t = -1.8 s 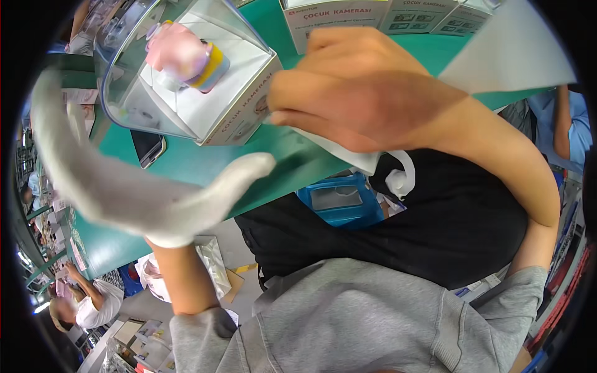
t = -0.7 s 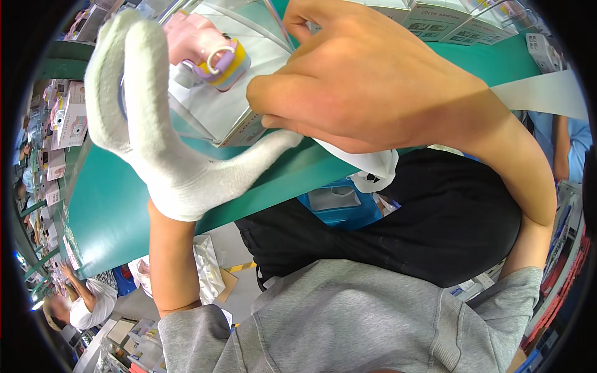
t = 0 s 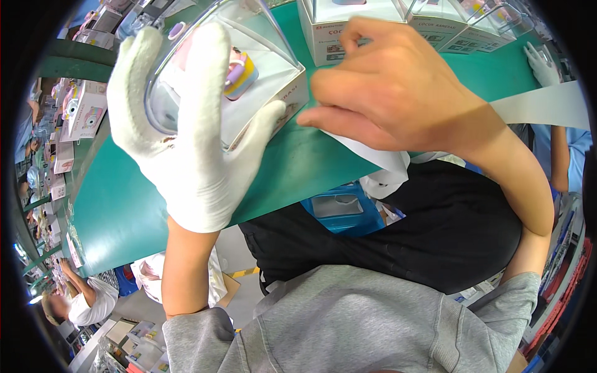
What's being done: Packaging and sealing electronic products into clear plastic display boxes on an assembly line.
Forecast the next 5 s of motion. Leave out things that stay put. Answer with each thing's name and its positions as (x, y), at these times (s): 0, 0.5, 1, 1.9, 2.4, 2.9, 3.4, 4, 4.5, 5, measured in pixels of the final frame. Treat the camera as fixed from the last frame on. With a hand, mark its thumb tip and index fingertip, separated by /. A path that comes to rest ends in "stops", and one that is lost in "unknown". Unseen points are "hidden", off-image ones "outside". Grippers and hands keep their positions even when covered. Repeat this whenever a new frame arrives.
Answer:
toy camera box with clear lid: (233, 84) (237, 136) (233, 141) (209, 113) (203, 102) (206, 100) (208, 82) (299, 15) (423, 32) (411, 34)
toy camera box with clear lid: (345, 23) (345, 23) (345, 23) (345, 23) (340, 49) (323, 57) (323, 43) (399, 19) (500, 76) (501, 93)
toy camera box with clear lid: (434, 23) (434, 23) (434, 23) (434, 23) (434, 23) (407, 47) (422, 50) (465, 34) (524, 87) (525, 119)
toy camera box with clear lid: (485, 26) (485, 26) (485, 26) (485, 26) (485, 26) (505, 88) (511, 159) (522, 94) (553, 125) (546, 155)
long white sticker backing strip: (373, 156) (391, 235) (393, 247) (414, 199) (408, 212) (390, 220) (354, 236) (308, 263) (313, 303) (314, 267)
left hand: (269, 99)/(219, 19) (260, 133)/(219, 90) (233, 144)/(192, 100) (206, 128)/(65, 122) (168, 181)/(129, 74) (175, 185)/(140, 63) (175, 167)/(146, 55) (270, 67)/(263, 31) (462, 78)/outside outside
right hand: (319, 117)/(347, 102) (344, 212)/(375, 194) (355, 235)/(371, 214) (385, 142)/(405, 139) (376, 161)/(396, 158) (366, 170)/(385, 167) (336, 188)/(358, 186) (281, 240)/(300, 234) (304, 259)/(316, 255) (306, 238)/(324, 238)

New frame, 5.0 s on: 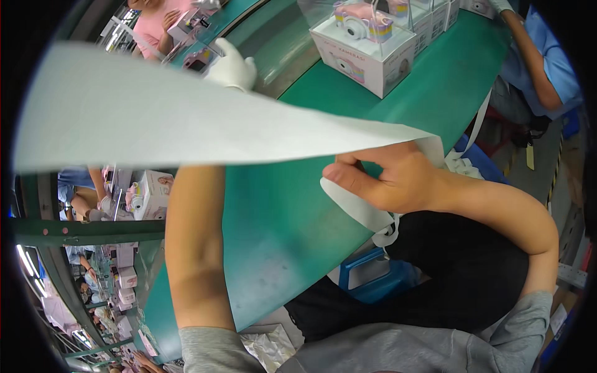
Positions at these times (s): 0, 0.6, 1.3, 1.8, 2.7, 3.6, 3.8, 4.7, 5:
toy camera box with clear lid: (196, 54) (220, 75) (242, 189) (242, 189) (227, 194) (234, 191) (231, 196) (295, 101) (307, 75)
long white sticker backing strip: (354, 205) (361, 212) (337, 259) (343, 265) (336, 236) (378, 240) (388, 232) (382, 237) (376, 217)
left hand: (252, 57)/(227, 46) (211, 74)/(198, 73) (316, 264)/(305, 256) (329, 264)/(321, 260) (258, 218)/(177, 177) (263, 205)/(189, 179) (264, 201)/(182, 191) (340, 156)/(294, 130) (351, 131)/(316, 112)
right hand: (333, 179)/(349, 179) (330, 184)/(343, 181) (319, 257)/(323, 248) (320, 255)/(337, 247) (282, 221)/(292, 211) (287, 199)/(307, 187) (296, 192)/(334, 180) (347, 200)/(365, 196) (344, 182)/(361, 179)

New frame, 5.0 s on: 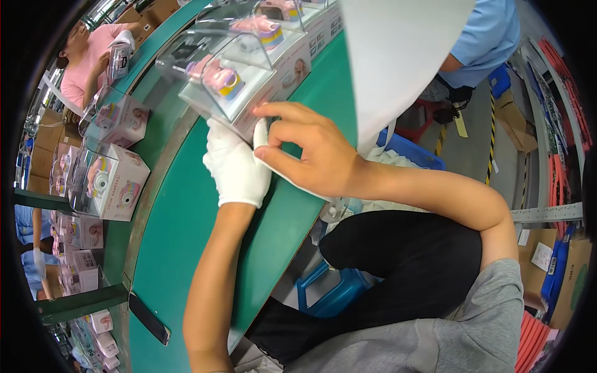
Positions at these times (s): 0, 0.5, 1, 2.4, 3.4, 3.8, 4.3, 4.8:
toy camera box with clear lid: (224, 84) (239, 103) stops
toy camera box with clear lid: (117, 117) (117, 117) (125, 111) (158, 286) stops
long white sticker backing strip: (298, 185) (286, 207) (258, 215) (255, 300) (245, 284) (253, 286) (247, 293) (252, 313)
left hand: (266, 127)/(235, 118) (153, 153)/(128, 125) (125, 167)/(126, 129) (263, 314)/(248, 305) (256, 289)/(245, 288) (258, 292)/(244, 291) (253, 299)/(239, 296) (261, 314)/(247, 314)
right hand: (263, 160)/(277, 155) (273, 191)/(289, 187) (258, 218)/(274, 211) (253, 320)/(249, 308) (244, 293)/(256, 279) (253, 286)/(266, 274) (246, 295)/(241, 292) (244, 317)/(261, 304)

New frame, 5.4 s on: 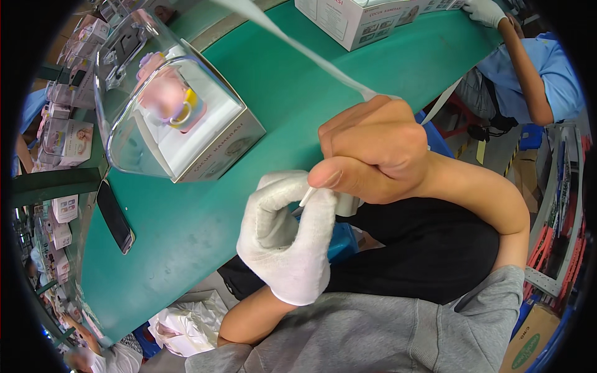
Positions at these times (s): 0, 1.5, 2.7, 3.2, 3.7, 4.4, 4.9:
toy camera box with clear lid: (179, 107) (179, 107) (179, 107) (179, 107) (130, 141) (143, 105) (174, 104)
long white sticker backing strip: (310, 194) (307, 199) (307, 228) (282, 225) (318, 221) (330, 189) (319, 171)
left hand: (325, 194)/(306, 185) (287, 198)/(275, 189) (290, 219)/(280, 208) (251, 247)/(195, 230) (179, 188)/(63, 142) (167, 149)/(92, 80) (229, 158)/(166, 117)
right hand: (309, 177)/(348, 171) (302, 179)/(299, 177) (285, 205)/(302, 195) (260, 204)/(259, 195) (209, 184)/(208, 171) (231, 147)/(244, 126) (285, 141)/(305, 129)

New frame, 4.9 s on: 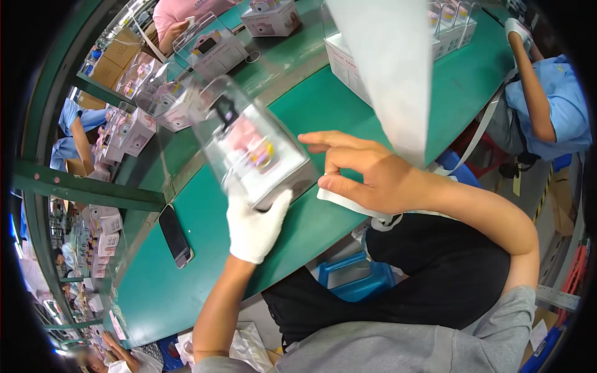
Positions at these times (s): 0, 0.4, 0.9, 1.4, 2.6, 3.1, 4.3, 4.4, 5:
toy camera box with clear lid: (254, 149) (338, 77) (328, 93) stops
toy camera box with clear lid: (213, 47) (213, 47) (221, 30) (225, 22) (221, 211) (221, 211) (221, 211) (221, 211) (242, 220)
long white sticker backing strip: (345, 202) (388, 153) (427, 157) (365, 167) (305, 266) (302, 273) (339, 260) (342, 259) (354, 261)
left hand: (291, 191)/(249, 158) (317, 113)/(293, 92) (237, 47)/(228, 40) (236, 30)/(233, 31) (263, 283)/(241, 266) (312, 279)/(302, 273) (280, 272)/(196, 260) (275, 263)/(183, 250) (266, 226)/(224, 227)
right hand: (327, 184)/(339, 178) (380, 129)/(394, 131) (376, 163)/(379, 125) (365, 177)/(360, 124) (300, 258)/(310, 251) (303, 285)/(310, 272) (300, 239)/(307, 230) (297, 236)/(303, 228) (305, 232)/(305, 227)

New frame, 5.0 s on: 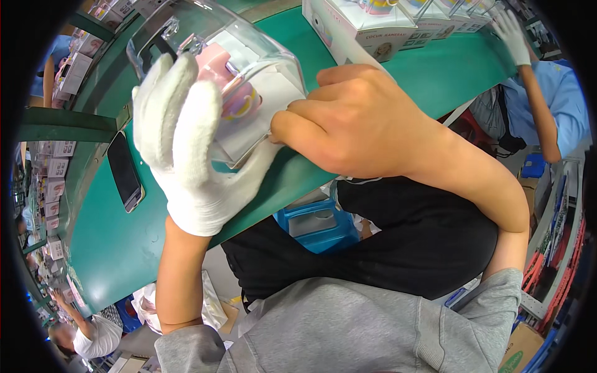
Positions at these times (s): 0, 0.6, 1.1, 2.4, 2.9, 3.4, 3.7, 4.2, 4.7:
toy camera box with clear lid: (229, 91) (204, 68) (251, 35) (341, 3) stops
toy camera box with clear lid: hidden hidden hidden outside outside outside (188, 35) (185, 89) (185, 89)
long white sticker backing strip: (364, 180) (374, 155) (358, 119) (399, 101) (491, 111) (520, 140) (378, 126) (321, 201) (276, 253)
left hand: (248, 123)/(212, 69) (234, 100)/(182, 39) (270, 102)/(235, 69) outside outside outside (150, 88)/(153, 83) (266, 230)/(259, 202) (295, 250)/(280, 240)
right hand: (302, 136)/(306, 126) (316, 93)/(342, 83) (348, 96)/(355, 92) (395, 86)/(408, 86) (392, 109)/(404, 106) (387, 123)/(400, 120) (368, 106)/(380, 104) (306, 180)/(329, 169) (283, 266)/(295, 237)

